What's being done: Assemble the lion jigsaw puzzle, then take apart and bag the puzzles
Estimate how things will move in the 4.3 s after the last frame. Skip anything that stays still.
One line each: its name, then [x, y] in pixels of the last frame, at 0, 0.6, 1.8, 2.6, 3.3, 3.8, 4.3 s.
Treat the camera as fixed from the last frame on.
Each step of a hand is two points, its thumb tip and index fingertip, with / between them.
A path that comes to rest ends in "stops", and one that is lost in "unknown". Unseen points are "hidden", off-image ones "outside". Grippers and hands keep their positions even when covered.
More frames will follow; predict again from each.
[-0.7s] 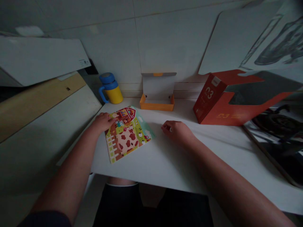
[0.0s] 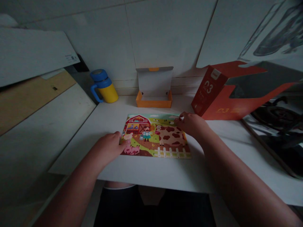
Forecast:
farm jigsaw puzzle: [153, 135] [152, 136] [154, 135] [154, 135] [154, 135] [154, 135] [156, 142]
left hand: [128, 141]/[122, 142] [129, 115]/[126, 120] [134, 116]/[128, 115] [136, 117]/[129, 111] [140, 115]/[136, 113] [141, 118]/[139, 113] [141, 124]/[138, 120]
right hand: [177, 120]/[181, 119] [183, 115]/[181, 122] [173, 116]/[180, 112] [172, 117]/[176, 110] [168, 118]/[171, 112] [167, 120]/[168, 113] [167, 125]/[167, 117]

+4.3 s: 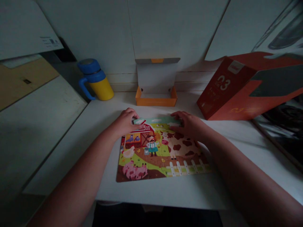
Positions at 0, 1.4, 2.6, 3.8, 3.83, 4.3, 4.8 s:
farm jigsaw puzzle: [160, 147] [158, 159] [160, 164] stops
left hand: [142, 126]/[138, 121] [146, 127]/[142, 124] [126, 142]/[127, 133] [155, 137]/[150, 126] [155, 136]/[150, 126] [157, 130]/[151, 129] [157, 126]/[152, 126]
right hand: [172, 126]/[171, 117] [167, 127]/[170, 126] [184, 144]/[187, 135] [158, 135]/[166, 126] [158, 135]/[166, 126] [160, 131]/[166, 130] [161, 131]/[167, 131]

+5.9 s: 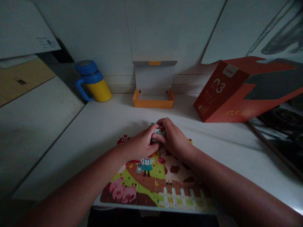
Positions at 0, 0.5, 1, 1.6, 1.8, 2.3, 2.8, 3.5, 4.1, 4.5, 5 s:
farm jigsaw puzzle: [155, 168] [155, 168] [155, 168] [155, 168] [155, 168] [155, 168] [155, 168] [155, 168] [154, 169] [151, 159] [154, 161]
stack of pale green puzzle pieces: [159, 132] [170, 122] [165, 125] [168, 123] [173, 119] [165, 124] [165, 128] [176, 118] stops
left hand: [159, 145]/[163, 129] [153, 129]/[153, 122] [150, 130]/[150, 126] [155, 131]/[160, 121] [159, 133]/[164, 123] [157, 138]/[159, 119] [158, 143]/[162, 122] [151, 135]/[157, 125] [143, 127]/[144, 127] [140, 125]/[141, 126] [125, 145]/[125, 132]
right hand: [152, 133]/[157, 127] [163, 121]/[168, 126] [158, 123]/[164, 128] [162, 122]/[168, 123] [167, 117]/[173, 116] [161, 132]/[164, 124] [164, 133]/[163, 127] [176, 115]/[181, 115] [173, 192]/[156, 145] [168, 190]/[151, 145] [187, 143]/[184, 129]

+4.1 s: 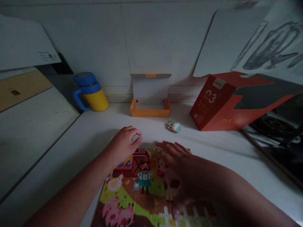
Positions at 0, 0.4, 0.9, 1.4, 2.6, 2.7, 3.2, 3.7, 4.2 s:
farm jigsaw puzzle: [153, 185] [149, 174] [153, 178] stops
stack of red and lime puzzle pieces: hidden hidden hidden [120, 144] [134, 145] stops
left hand: [140, 137]/[142, 137] [137, 135]/[138, 136] [122, 157]/[121, 143] [122, 158]/[120, 144] [136, 155]/[137, 144] [136, 156]/[136, 144] [136, 157]/[137, 145] [137, 150]/[138, 145] [137, 153]/[135, 151]
right hand: [174, 212]/[154, 156] [168, 210]/[149, 156] [186, 153]/[182, 138] [182, 154]/[186, 145] [171, 155]/[173, 145] [171, 155]/[173, 146] [172, 156]/[171, 145] [170, 147]/[170, 142] [152, 178]/[140, 166]

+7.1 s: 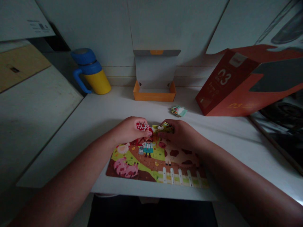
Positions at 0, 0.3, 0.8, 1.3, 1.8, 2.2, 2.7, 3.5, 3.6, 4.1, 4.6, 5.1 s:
stack of red and lime puzzle pieces: [154, 128] [154, 127] [155, 127] [157, 115] [159, 124] [163, 119] [157, 117] [158, 129] [162, 125] [180, 107] stops
left hand: [152, 134]/[147, 133] [151, 133]/[146, 132] [152, 133]/[147, 130] [148, 117]/[144, 114] [158, 121]/[157, 125] [154, 116]/[150, 122] [158, 118]/[154, 121] [159, 121]/[162, 112] [162, 126]/[165, 114] [157, 127]/[157, 111] [147, 119]/[146, 117] [137, 130]/[129, 122]
right hand: [161, 134]/[163, 133] [160, 133]/[164, 132] [165, 137]/[167, 134] [168, 118]/[171, 120] [157, 128]/[164, 119] [164, 118]/[164, 120] [161, 122]/[158, 121] [160, 132]/[155, 127] [160, 133]/[155, 129] [180, 106]/[186, 104] [185, 106]/[189, 104] [188, 165]/[188, 144]

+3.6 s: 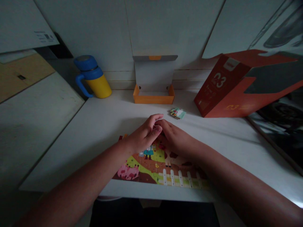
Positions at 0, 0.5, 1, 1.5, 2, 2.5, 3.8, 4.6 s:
farm jigsaw puzzle: [155, 160] [155, 160] [155, 160] [155, 160] [157, 156] [156, 147] [157, 148] [157, 151]
stack of red and lime puzzle pieces: [162, 128] [179, 109] stops
cow-patterned puzzle pieces: hidden hidden hidden hidden hidden hidden [181, 134] [170, 138]
left hand: [161, 128]/[164, 117] [156, 129]/[157, 114] [147, 122]/[146, 119] [138, 133]/[130, 125] [135, 137]/[131, 125] [131, 140]/[130, 129] [141, 142]/[141, 130] [140, 140]/[139, 129]
right hand: [160, 135]/[155, 131] [179, 109]/[185, 106] [184, 108]/[188, 106] [188, 166]/[188, 146] [188, 163]/[187, 142] [183, 134]/[184, 132] [175, 140]/[176, 131] [167, 146]/[164, 137]

